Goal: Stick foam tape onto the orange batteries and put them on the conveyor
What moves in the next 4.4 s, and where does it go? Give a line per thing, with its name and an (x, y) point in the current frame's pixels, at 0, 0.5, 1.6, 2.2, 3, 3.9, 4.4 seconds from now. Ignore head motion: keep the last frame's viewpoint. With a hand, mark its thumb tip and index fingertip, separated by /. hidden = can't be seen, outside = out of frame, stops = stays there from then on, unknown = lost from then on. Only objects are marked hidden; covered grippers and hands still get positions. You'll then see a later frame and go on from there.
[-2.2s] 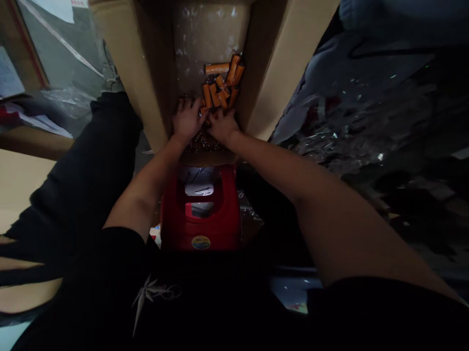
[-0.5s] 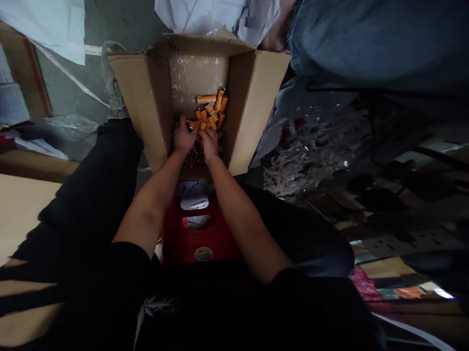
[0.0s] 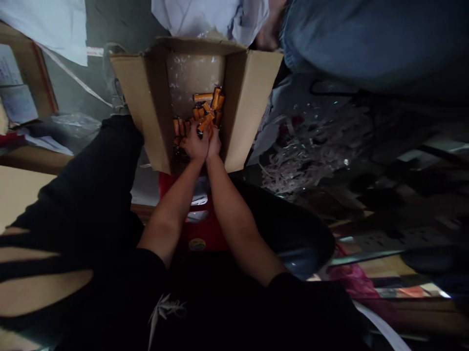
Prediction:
handful of orange batteries: (216, 156) outside hidden hidden hidden hidden hidden
lilac plastic fan housing: hidden hidden outside outside outside (310, 349) (310, 349)

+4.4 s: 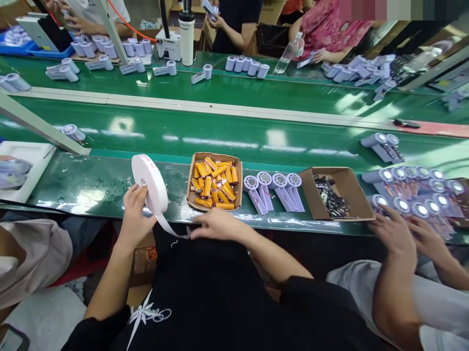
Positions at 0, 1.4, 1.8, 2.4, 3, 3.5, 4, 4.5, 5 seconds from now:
white foam tape roll: (149, 183) (182, 189) (185, 182) (147, 189) (147, 189) (147, 189) (147, 189) (147, 189) (146, 195)
orange battery: hidden (219, 182) (217, 182) (273, 194) (263, 203) (244, 145) (230, 153) (240, 153) (265, 150)
lilac plastic fan housing: (254, 191) (254, 191) (254, 191) (254, 191) (258, 183) (226, 148) (226, 149) (234, 146) (258, 144)
left hand: (157, 207)/(151, 187) (175, 210)/(185, 193) (178, 203)/(190, 187) (184, 200)/(185, 186) (251, 180)/(251, 184) (228, 144)/(227, 145) (235, 140)/(234, 142) (212, 152)/(210, 149) (150, 217)/(147, 201)
right hand: (188, 229)/(195, 225) (221, 187)/(215, 189) (214, 193)/(212, 180) (296, 193)/(308, 185) (306, 205)/(309, 194) (263, 138)/(264, 129) (240, 150)/(240, 144) (249, 154)/(246, 147) (203, 226)/(197, 211)

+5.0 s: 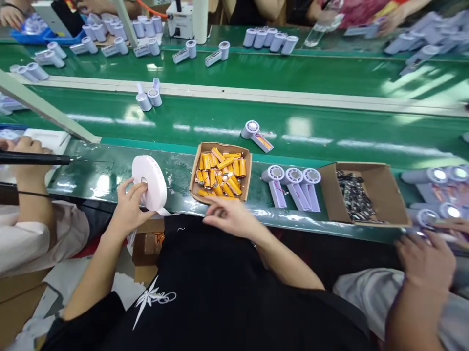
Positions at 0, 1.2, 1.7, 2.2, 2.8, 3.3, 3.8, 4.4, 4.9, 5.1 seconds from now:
white foam tape roll: (149, 182) (176, 178) (185, 172) (157, 171) (149, 176) stops
orange battery: hidden (222, 183) (231, 178) (270, 167) (263, 196) (300, 213) (346, 220) (308, 129) (280, 124) (273, 127)
lilac plastic fan housing: (276, 184) (276, 184) (276, 184) (276, 184) (276, 184) (276, 179) (265, 179) (237, 125) (244, 137) (245, 137)
left hand: (154, 203)/(152, 188) (180, 199)/(181, 180) (181, 193)/(194, 178) (170, 194)/(164, 174) (241, 197)/(248, 198) (304, 192)/(298, 189) (278, 174)/(277, 178) (239, 116)/(238, 120) (246, 128)/(245, 132) (249, 125)/(247, 129)
right hand: (203, 216)/(199, 201) (211, 195)/(208, 180) (216, 191)/(214, 171) (265, 164)/(263, 153) (251, 196)/(248, 190) (276, 210)/(274, 200) (330, 220)/(335, 211) (296, 135)/(300, 125) (273, 127)/(272, 121) (268, 129)/(266, 122)

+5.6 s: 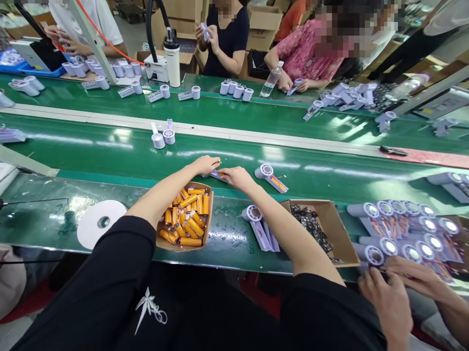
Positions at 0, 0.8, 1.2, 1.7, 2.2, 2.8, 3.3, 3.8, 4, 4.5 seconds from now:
white foam tape roll: (102, 223) (102, 223) (102, 223) (102, 223) (110, 233) (123, 227) (135, 229) (133, 236) (129, 247) (87, 249)
orange battery: (221, 175) (248, 181) (273, 186) stops
orange battery: hidden hidden hidden hidden hidden (174, 235) (166, 254) (174, 239) (261, 209) (310, 259)
lilac plastic fan housing: (215, 173) (223, 166) (263, 180) stops
lilac plastic fan housing: (169, 134) (169, 128) (145, 164) (124, 218) stops
lilac plastic fan housing: (158, 137) (159, 131) (149, 167) (136, 195) stops
left hand: (218, 164)/(218, 167) (182, 144)/(179, 130) (162, 177)/(165, 167) (136, 219)/(138, 195) (117, 255)/(107, 240) (132, 247)/(125, 230) (133, 246)/(142, 233) (155, 255)/(148, 238) (134, 265)/(132, 246) (225, 246)/(230, 241)
right hand: (222, 177)/(217, 172) (215, 164)/(221, 163) (244, 225)/(241, 226) (227, 246)/(224, 246) (147, 285)/(151, 269) (175, 228)/(180, 224) (174, 241)/(173, 221) (180, 228)/(189, 209) (253, 212)/(261, 201) (302, 260)/(323, 255)

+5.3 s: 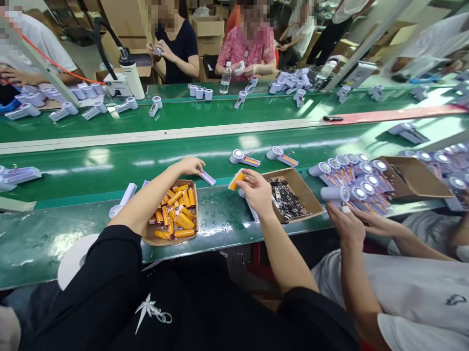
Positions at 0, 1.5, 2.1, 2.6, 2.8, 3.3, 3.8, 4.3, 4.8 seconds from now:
white foam tape roll: (76, 261) (88, 263) (91, 250) (83, 244) (101, 241) (118, 237) (125, 235) (127, 235) (98, 255)
orange battery: (237, 180) (220, 173) (235, 166) stops
orange battery: hidden hidden hidden hidden hidden (166, 221) (167, 235) (170, 224) (232, 189)
lilac plastic fan housing: (204, 175) (213, 170) (228, 161) stops
left hand: (199, 173)/(200, 175) (104, 280)/(97, 262) (110, 265)/(99, 247) (121, 257)/(94, 242) (128, 255)/(109, 239) (121, 260)/(128, 237) (125, 258)/(138, 235) (140, 252)/(141, 233) (116, 271)/(107, 248)
right hand: (235, 182)/(240, 171) (220, 175)/(220, 172) (190, 191)/(192, 185) (154, 245)/(161, 237) (161, 225)/(166, 218) (170, 218)/(174, 202) (161, 231)/(158, 222) (164, 227)/(167, 210) (231, 189)/(232, 174)

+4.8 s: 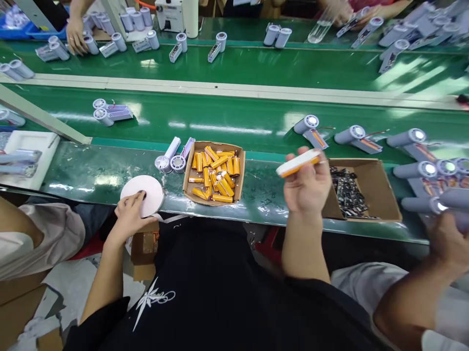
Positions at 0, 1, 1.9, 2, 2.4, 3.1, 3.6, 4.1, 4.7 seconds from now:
white foam tape roll: (142, 196) (132, 192) (132, 192) (132, 192) (132, 192) (132, 192) (132, 192) (143, 196) (145, 185)
orange battery: (300, 163) (290, 141) (229, 126) (228, 131) (225, 133) (237, 135) hidden hidden (261, 138)
lilac plastic fan housing: (182, 156) (220, 124) (221, 125) (221, 125) (221, 126) (230, 129) (236, 127) (241, 129) (241, 129)
left hand: (153, 212)/(147, 192) (204, 133)/(207, 133) (216, 129)/(216, 130) (219, 128)/(218, 128) (225, 125)/(224, 126) (232, 125)/(231, 127) (217, 128)/(218, 123) (140, 222)/(147, 203) (162, 208)/(152, 193)
right hand: (301, 162)/(304, 145) (274, 153)/(288, 131) (223, 133)/(221, 126) (224, 135)/(221, 129) (222, 138)/(221, 133) (234, 136)/(232, 133) (240, 136)/(241, 137) (237, 140)/(233, 137) (181, 234)/(187, 237)

